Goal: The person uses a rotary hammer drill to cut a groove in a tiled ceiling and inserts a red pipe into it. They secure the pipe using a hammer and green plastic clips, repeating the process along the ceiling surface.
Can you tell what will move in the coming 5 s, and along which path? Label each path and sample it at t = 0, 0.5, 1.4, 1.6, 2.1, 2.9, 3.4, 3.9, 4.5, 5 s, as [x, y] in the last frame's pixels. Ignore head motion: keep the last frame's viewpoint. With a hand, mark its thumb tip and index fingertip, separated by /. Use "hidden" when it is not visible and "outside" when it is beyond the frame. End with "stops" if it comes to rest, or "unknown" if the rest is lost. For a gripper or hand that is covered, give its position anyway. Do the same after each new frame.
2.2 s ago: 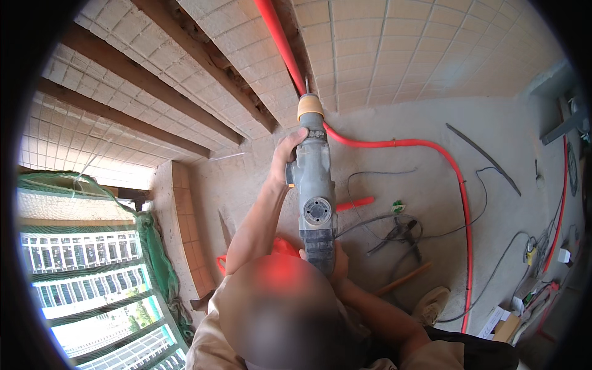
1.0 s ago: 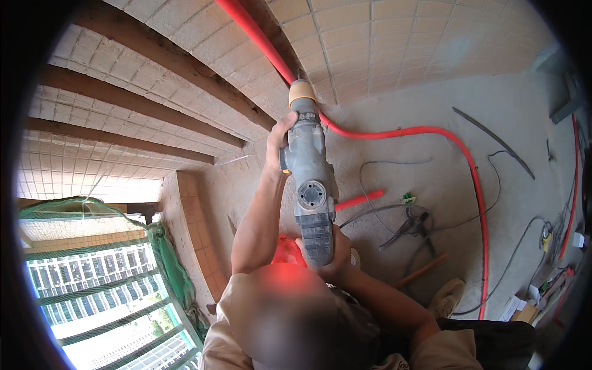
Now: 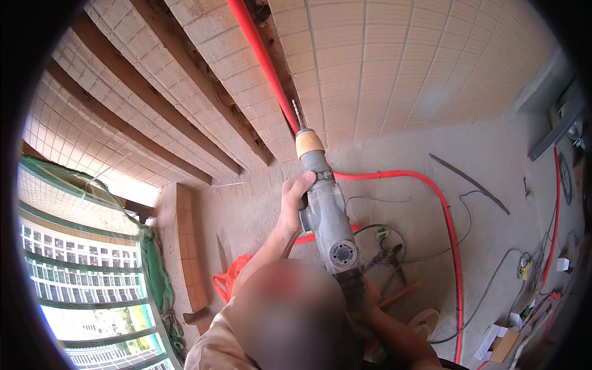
gray and orange rotary hammer drill: [329, 217] [358, 206] outside hidden hidden hidden hidden hidden hidden hidden
left hand: [311, 174]/[326, 182] [330, 149]/[348, 163] unknown
right hand: [329, 292]/[339, 281] [362, 296]/[377, 280] outside/[487, 316] unknown

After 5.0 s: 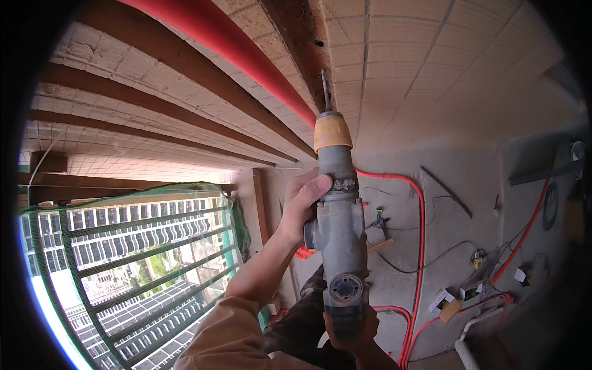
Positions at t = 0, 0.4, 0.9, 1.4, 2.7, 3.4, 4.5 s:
gray and orange rotary hammer drill: [340, 231] [349, 235] [359, 239] [343, 229] [350, 269] [372, 263] [359, 222]
left hand: [327, 178]/[344, 187] [332, 188]/[341, 192] [346, 190]/[355, 195] [329, 169]/[347, 179] [336, 232]/[348, 233] [360, 227]/[367, 224] [341, 166]/[348, 166]
right hand: [323, 317]/[340, 303] [340, 318]/[363, 297] [351, 320]/[376, 301] [313, 312]/[338, 296] [323, 308]/[343, 280] [367, 336]/[387, 330] [361, 309]/[378, 301]

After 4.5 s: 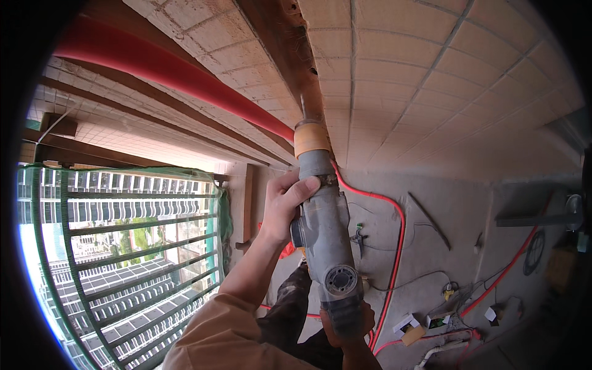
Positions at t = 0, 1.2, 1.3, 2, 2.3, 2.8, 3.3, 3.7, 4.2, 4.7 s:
gray and orange rotary hammer drill: [327, 233] [323, 288] [324, 290] [338, 348] [272, 345] [313, 200] [232, 255] [318, 315] [272, 203] [140, 162]
left hand: [314, 182]/[324, 182] [309, 260]/[319, 257] [309, 265]/[320, 262] outside/[326, 362] unknown
right hand: [318, 312]/[334, 308] [317, 334]/[328, 326] [318, 336]/[330, 328] outside unknown

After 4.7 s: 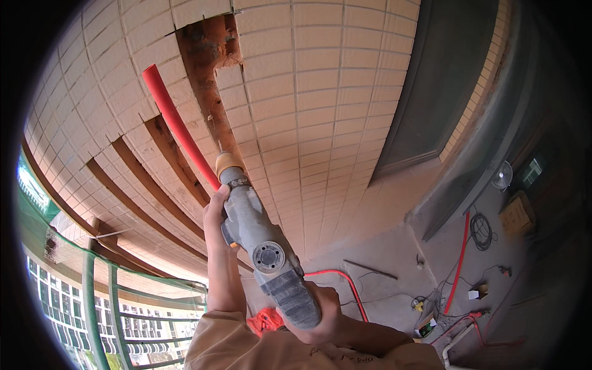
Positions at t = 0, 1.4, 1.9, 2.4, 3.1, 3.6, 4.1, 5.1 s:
gray and orange rotary hammer drill: [256, 236] [362, 317] [383, 338] [374, 331] stops
bunch of green plastic clips: [319, 296] [319, 296] [319, 296] [319, 296] [325, 299] [332, 298] stops
left hand: [221, 187]/[236, 189] [319, 318]/[317, 311] [306, 319]/[302, 317] [312, 307]/[310, 303] [322, 300]/[321, 299] [331, 299]/[330, 298] [328, 294]/[327, 293] [326, 295]/[325, 294]
right hand: [283, 313]/[286, 295] [366, 345]/[371, 337] [386, 348]/[387, 345] [388, 359]/[393, 360] [326, 302]/[326, 297] [331, 300]/[331, 297] stops

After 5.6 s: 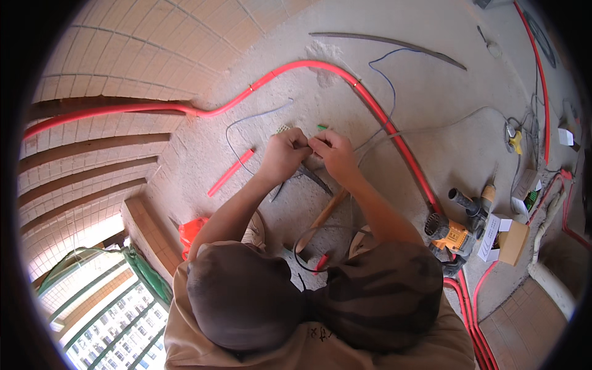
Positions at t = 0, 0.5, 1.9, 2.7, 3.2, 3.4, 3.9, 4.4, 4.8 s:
wooden-handled hammer: [320, 221] [327, 219] [408, 161] [380, 143] [310, 76] [225, 104] [212, 109] [197, 82] [198, 80]
long bent red pipe: [130, 108] [130, 108] [130, 108] [130, 108] [130, 108] [107, 108] [117, 112] [123, 107] [130, 102]
small green plastic clip: [306, 144] [182, 136] hidden hidden hidden hidden hidden hidden hidden
left hand: [308, 152]/[302, 148] [184, 142]/[184, 133] [163, 90]/[163, 90] [165, 87]/[166, 87] [129, 122]/[122, 119] [95, 114]/[91, 101] [92, 99]/[83, 100] stops
right hand: [313, 141]/[313, 146] [326, 222]/[322, 218] [407, 189]/[414, 177] [390, 176]/[395, 167] [316, 114]/[319, 103] [244, 109]/[247, 95] [223, 76]/[218, 72] [222, 64]/[220, 57] [218, 59]/[219, 54]

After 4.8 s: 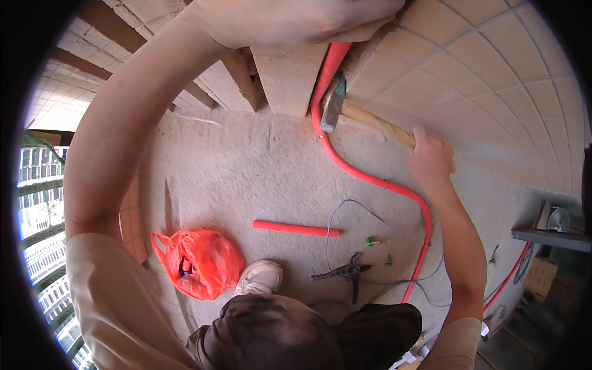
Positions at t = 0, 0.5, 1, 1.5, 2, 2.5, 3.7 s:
wooden-handled hammer: [370, 119] [358, 150] [368, 116] [392, 198] [402, 324] [398, 304] [496, 277]
long bent red pipe: [336, 55] [340, 58] [336, 53] [314, 60] outside stops
small green plastic clip: [388, 260] [388, 260] [388, 260] [388, 260] [388, 250] [381, 250] hidden
left hand: outside outside outside outside [377, 262]/[385, 257] [377, 250]/[382, 245] unknown
right hand: [410, 142]/[419, 145] [408, 151]/[410, 149] [409, 145]/[415, 141] [423, 224]/[427, 218] [383, 335]/[380, 343] [380, 321]/[382, 326] [467, 297]/[459, 306]

